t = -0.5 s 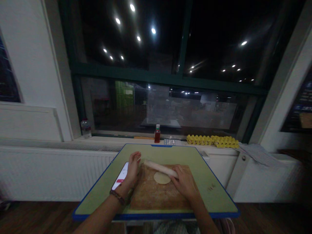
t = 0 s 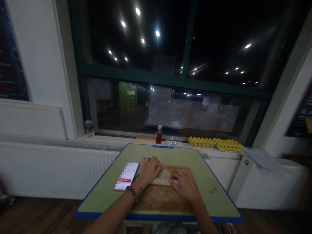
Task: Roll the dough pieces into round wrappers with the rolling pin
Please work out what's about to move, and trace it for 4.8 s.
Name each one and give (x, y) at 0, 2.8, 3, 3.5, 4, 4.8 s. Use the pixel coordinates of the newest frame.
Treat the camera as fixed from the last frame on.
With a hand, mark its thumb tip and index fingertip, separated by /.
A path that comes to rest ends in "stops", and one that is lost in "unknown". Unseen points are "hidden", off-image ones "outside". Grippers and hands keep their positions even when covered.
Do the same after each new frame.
left hand: (159, 164)/(160, 165) (161, 166)/(157, 158) (161, 168)/(157, 161) (161, 172)/(159, 164) (161, 174)/(160, 167) (160, 169)/(157, 161)
right hand: (171, 181)/(171, 180) (176, 169)/(177, 167) (176, 172)/(175, 171) (175, 177)/(175, 173) (175, 179)/(174, 174) (173, 172)/(173, 167)

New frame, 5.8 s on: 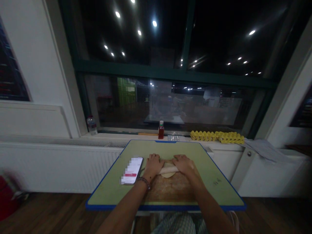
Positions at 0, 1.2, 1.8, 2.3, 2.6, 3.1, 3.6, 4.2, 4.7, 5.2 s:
wooden rolling pin: (170, 169) (171, 177) (171, 182) (181, 150) (178, 154) (177, 153) (178, 154) (172, 162) (171, 170) (171, 170)
left hand: (163, 160)/(160, 160) (167, 169)/(165, 164) (167, 186)/(166, 169) (167, 180)/(162, 165) (172, 183)/(168, 164) (170, 182)/(170, 165) (174, 179)/(176, 167) (164, 164)/(165, 167) (163, 159)/(163, 155) (165, 161)/(163, 157)
right hand: (174, 160)/(175, 157) (178, 169)/(175, 165) (182, 185)/(179, 177) (186, 157)/(185, 156) (183, 160)/(183, 159) (183, 160)/(182, 159) (182, 159)/(182, 158) (176, 168)/(177, 164) (175, 167)/(175, 166) (177, 164)/(175, 162)

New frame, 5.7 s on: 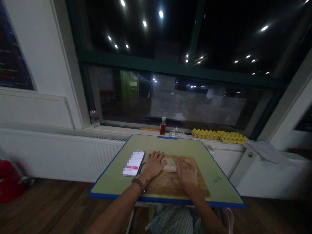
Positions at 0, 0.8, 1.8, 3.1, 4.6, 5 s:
right hand: (179, 166)/(176, 159) (180, 161)/(177, 157) (179, 169)/(176, 159) (175, 161)/(174, 158) (170, 170)/(170, 162) (170, 161)/(170, 157)

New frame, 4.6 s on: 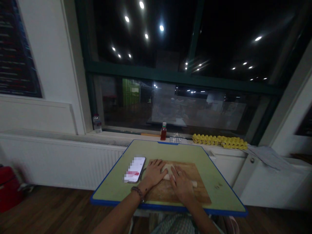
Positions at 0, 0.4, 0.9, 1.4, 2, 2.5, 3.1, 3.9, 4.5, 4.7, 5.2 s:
wooden rolling pin: (172, 179) (173, 173) (172, 170) (172, 168) (178, 161) (179, 161) (177, 164) (177, 167) (172, 170) (173, 172) (173, 174)
left hand: (166, 169)/(166, 164) (166, 164)/(166, 161) (166, 160)/(164, 158) (164, 157)/(163, 158) (166, 165)/(169, 160) (164, 168)/(166, 164) (172, 181)/(171, 165) (165, 162)/(166, 160) (164, 161)/(162, 154) (164, 164)/(163, 159) (164, 166)/(163, 161)
right hand: (172, 176)/(171, 168) (171, 166)/(171, 163) (171, 161)/(172, 160) (172, 169)/(173, 167) (178, 161)/(181, 162) (178, 161)/(181, 162) (176, 164)/(178, 165) (173, 167)/(176, 165) (176, 165)/(175, 163) (177, 168)/(177, 165) (177, 171)/(176, 166)

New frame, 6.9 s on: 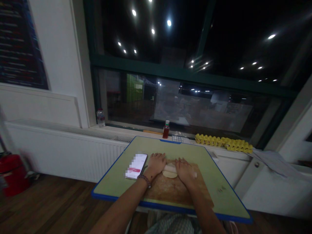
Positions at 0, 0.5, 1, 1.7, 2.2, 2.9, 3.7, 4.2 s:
wooden rolling pin: (174, 170) (174, 167) (173, 166) (174, 166) (179, 158) (178, 158) (176, 167) (174, 169)
left hand: (164, 160)/(165, 156) (166, 156)/(164, 154) (166, 156)/(163, 155) (166, 160)/(165, 160) (174, 176)/(173, 164) (167, 173)/(173, 172) (167, 171)/(171, 167) (166, 160)/(163, 153)
right hand: (179, 166)/(177, 162) (180, 162)/(178, 161) (174, 160)/(175, 159) (174, 167)/(175, 165) (179, 160)/(181, 161) (179, 160)/(181, 161) (174, 168)/(176, 166) unknown

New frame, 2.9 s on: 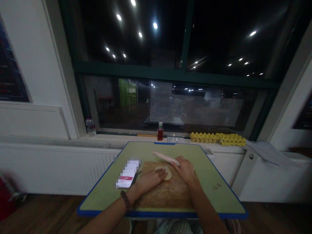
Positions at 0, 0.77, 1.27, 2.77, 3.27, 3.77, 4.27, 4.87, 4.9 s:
wooden rolling pin: (173, 161) (170, 170) (168, 172) (168, 171) (167, 174) (167, 179) (167, 172) (166, 175) (167, 175)
left hand: (161, 177)/(168, 176) (160, 176)/(165, 171) (160, 163)/(157, 156) (160, 163)/(156, 155) (159, 165)/(158, 157) (158, 171)/(159, 163) (158, 164)/(157, 157) (159, 169)/(160, 165) (159, 170)/(159, 165)
right hand: (173, 162)/(175, 163) (168, 172)/(170, 169) unknown

